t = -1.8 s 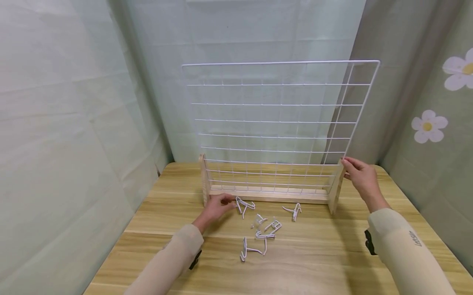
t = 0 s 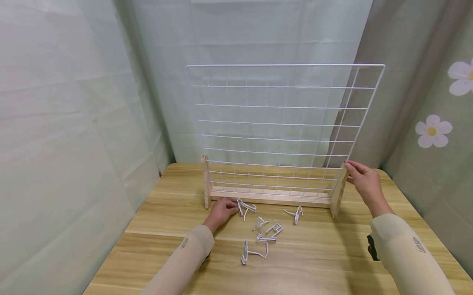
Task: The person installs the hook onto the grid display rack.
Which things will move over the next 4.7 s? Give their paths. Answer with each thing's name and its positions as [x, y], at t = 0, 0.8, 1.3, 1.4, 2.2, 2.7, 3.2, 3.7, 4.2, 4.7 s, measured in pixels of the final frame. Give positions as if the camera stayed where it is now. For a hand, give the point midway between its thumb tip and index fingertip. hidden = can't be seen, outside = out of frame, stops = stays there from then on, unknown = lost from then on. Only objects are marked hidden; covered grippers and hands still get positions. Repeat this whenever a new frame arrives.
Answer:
white wire hook: [239, 206] [238, 206] [235, 206] [235, 206] [226, 186] [226, 176] [224, 166] [220, 152] [219, 142] [220, 142]
left hand: [230, 209] [229, 210] [227, 209] [227, 208] [220, 190] [221, 180] [218, 169] [213, 155] [213, 145] [215, 145]

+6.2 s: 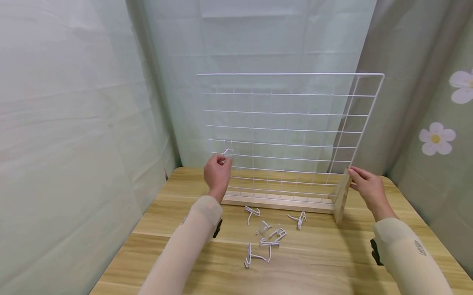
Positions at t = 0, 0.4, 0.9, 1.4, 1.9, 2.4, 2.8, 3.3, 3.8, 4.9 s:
left hand: [219, 160] [220, 167] [224, 177] [229, 190] [234, 200] [240, 211] [242, 214] stops

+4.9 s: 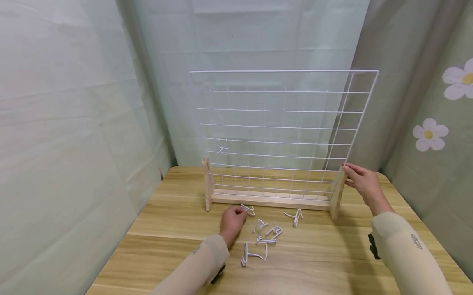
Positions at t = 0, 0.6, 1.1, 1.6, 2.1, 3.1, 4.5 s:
white wire hook: [248, 210] [240, 198] [238, 193] [239, 183] [238, 173] [239, 155] [241, 148]
left hand: [238, 214] [233, 202] [231, 195] [231, 186] [231, 175] [231, 158] [233, 151]

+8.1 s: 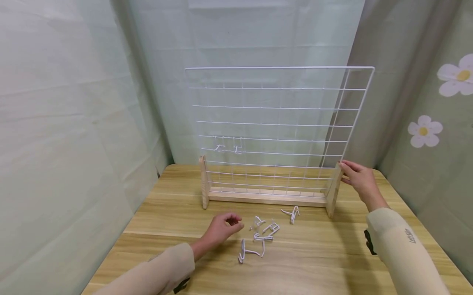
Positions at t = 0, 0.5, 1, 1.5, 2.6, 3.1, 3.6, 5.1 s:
white wire hook: [245, 251] [245, 251] [246, 251] [241, 243] [242, 241] [241, 240] [241, 238] [230, 200]
left hand: [234, 225] [233, 240] [235, 248] [228, 232] [230, 241] [231, 241] [232, 241] [222, 203]

